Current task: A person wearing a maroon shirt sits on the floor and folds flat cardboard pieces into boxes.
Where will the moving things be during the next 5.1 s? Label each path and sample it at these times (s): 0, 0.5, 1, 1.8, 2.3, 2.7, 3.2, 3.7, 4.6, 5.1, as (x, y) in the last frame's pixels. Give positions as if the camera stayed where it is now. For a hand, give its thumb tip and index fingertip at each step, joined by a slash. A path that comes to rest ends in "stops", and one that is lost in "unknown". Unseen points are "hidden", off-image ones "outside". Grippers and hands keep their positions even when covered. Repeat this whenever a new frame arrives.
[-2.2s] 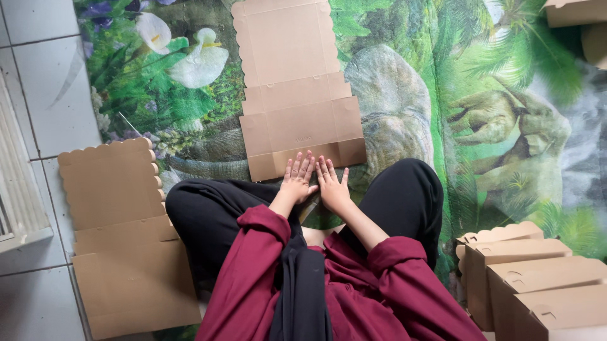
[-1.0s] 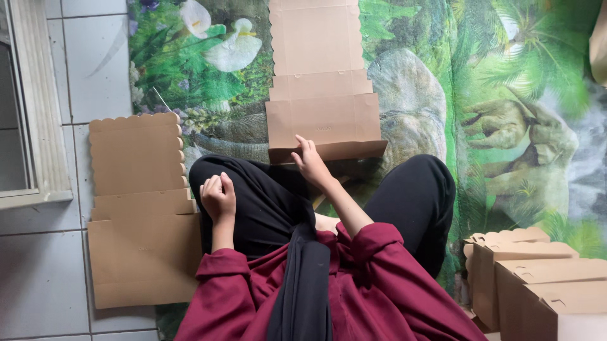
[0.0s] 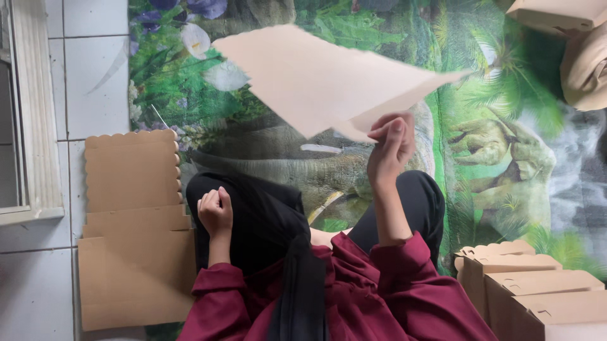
scalloped brown cardboard box blank: (322, 81) (273, 146) (292, 137) (297, 132) (295, 130) (293, 129) (298, 125) (300, 127) (301, 124) (301, 121)
left hand: (219, 189)/(222, 208) (220, 190)/(222, 207) (221, 187)/(223, 205) (277, 179)/(270, 186) (313, 171)/(320, 170) (308, 157)/(312, 154) (341, 174)/(343, 157) (334, 179)/(338, 162) (335, 175)/(329, 156) (326, 170)/(318, 155)
right hand: (402, 121)/(370, 137) (374, 142)/(369, 156) (347, 192)/(338, 161) (346, 161)/(342, 165) (363, 175)/(350, 166) (357, 164)/(360, 159) (353, 154)/(363, 156) (356, 168)/(347, 151) (359, 178)/(349, 159) (367, 182)/(359, 159)

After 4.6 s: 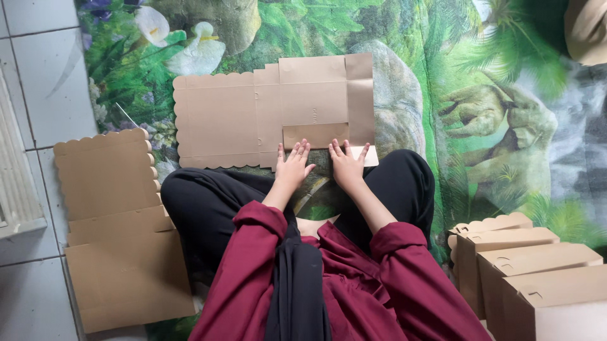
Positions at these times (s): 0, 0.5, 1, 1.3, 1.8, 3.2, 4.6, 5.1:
scalloped brown cardboard box blank: (275, 114) (274, 111) (275, 115) (273, 113) (273, 89) stops
left hand: (316, 165)/(309, 145) (305, 161)/(296, 145) (303, 159)/(297, 146) (250, 162)/(246, 175) (188, 202)/(197, 220) (302, 142)/(306, 121) (300, 114)/(309, 99) (304, 113)/(306, 97)
right hand: (341, 166)/(330, 146) (350, 170)/(340, 145) (346, 172)/(338, 148) (351, 162)/(340, 143) (359, 156)/(353, 137) (329, 134)/(345, 113) (314, 140)/(303, 115) (318, 138)/(311, 122)

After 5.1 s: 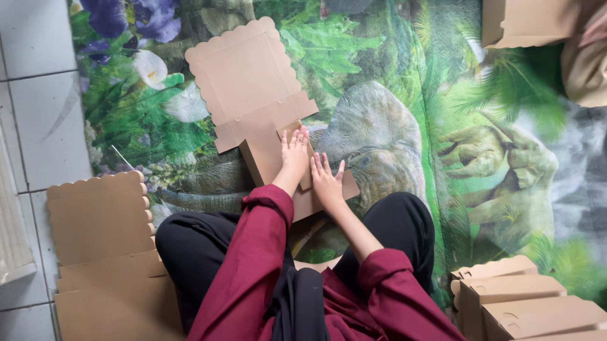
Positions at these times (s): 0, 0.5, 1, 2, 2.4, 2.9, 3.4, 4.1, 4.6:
scalloped brown cardboard box blank: (269, 126) (273, 138) (274, 134) (299, 155) (293, 146) (301, 145) (305, 158) (307, 152) (306, 152)
left hand: (305, 148)/(307, 132) (281, 171)/(289, 151) (192, 252)/(201, 261) (189, 247)/(198, 265) (191, 243)/(199, 261) (193, 241)/(200, 260) (295, 216)/(290, 195) (294, 186)/(295, 184) (299, 187)/(300, 186)
right hand: (319, 175)/(311, 158) (323, 194)/(318, 174) (272, 194)/(274, 183) (336, 202)/(336, 177) (279, 205)/(270, 184) (298, 188)/(293, 178) (318, 215)/(308, 187) (324, 184)/(326, 181) (310, 181)/(321, 181)

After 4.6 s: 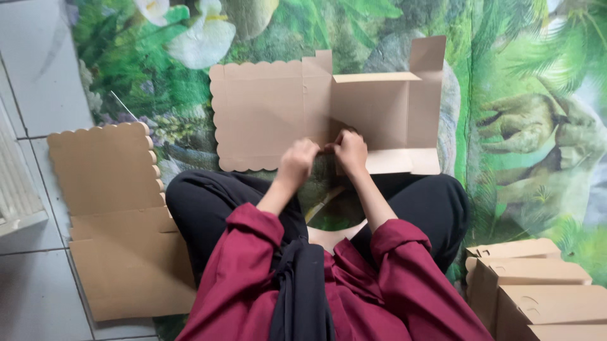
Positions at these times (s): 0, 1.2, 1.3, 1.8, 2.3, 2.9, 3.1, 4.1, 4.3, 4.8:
scalloped brown cardboard box blank: (325, 112) (326, 110) (327, 109) (323, 111) (326, 115) (330, 116) (343, 115) (368, 106) (366, 106) (368, 101)
left hand: (315, 152)/(315, 150) (303, 168)/(319, 145) (302, 167)/(319, 145) (304, 167)/(320, 146) (305, 168)/(321, 147) (201, 207)/(209, 196) (209, 201)/(214, 192) (275, 183)/(267, 168) (299, 170)/(299, 166) (297, 149)/(296, 148)
right hand: (326, 145)/(338, 146) (323, 66)/(313, 49) (324, 64)/(317, 51) (313, 80)/(313, 84) (323, 101)/(307, 80) (327, 150)/(323, 146) (343, 143)/(340, 141) (330, 158)/(324, 156) (329, 162)/(328, 158) (349, 148)/(348, 141)

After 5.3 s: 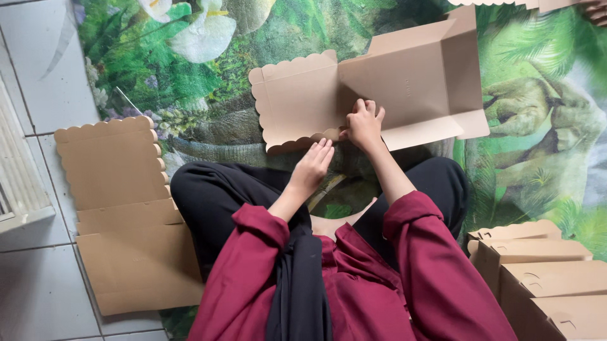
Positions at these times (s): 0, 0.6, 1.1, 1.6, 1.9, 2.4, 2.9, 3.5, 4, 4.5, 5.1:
scalloped brown cardboard box blank: (365, 91) (366, 93) (364, 91) (363, 92) (364, 95) (367, 97) (344, 124) (309, 95) (312, 81) (304, 86) (268, 115)
left hand: (330, 159)/(333, 148) (326, 162)/(325, 140) (306, 166)/(293, 143) (289, 161)/(274, 146) (298, 164)/(275, 146) (286, 162)/(279, 151) (327, 227)/(328, 225) (268, 244)/(271, 236) (252, 229)/(252, 221) (254, 226)/(253, 218) (305, 155)/(306, 156)
right hand: (342, 137)/(350, 129) (329, 163)/(327, 141) (336, 160)/(325, 141) (338, 167)/(325, 141) (331, 170)/(324, 140) (321, 195)/(313, 183) (330, 197)/(354, 166) (385, 112)/(407, 84) (325, 166)/(327, 144) (326, 149)/(317, 141) (325, 163)/(321, 162)

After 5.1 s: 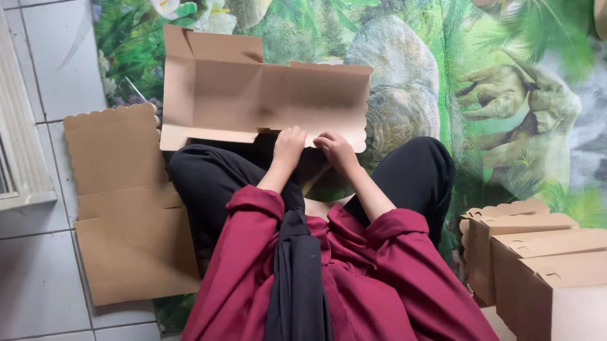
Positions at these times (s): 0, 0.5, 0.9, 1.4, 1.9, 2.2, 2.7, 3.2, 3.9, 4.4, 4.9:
left hand: (300, 139)/(301, 138) (299, 134)/(300, 131) (323, 158)/(325, 130) (322, 157)/(319, 129) (315, 152)/(304, 126) stops
right hand: (319, 144)/(315, 143) (335, 135)/(343, 130) (333, 135)/(345, 131) (331, 154)/(327, 129) (337, 163)/(334, 132) (341, 155)/(332, 132) (375, 84)/(367, 61) (365, 81)/(365, 75) (361, 67)/(368, 76) (377, 120)/(368, 108) (359, 136)/(360, 138)

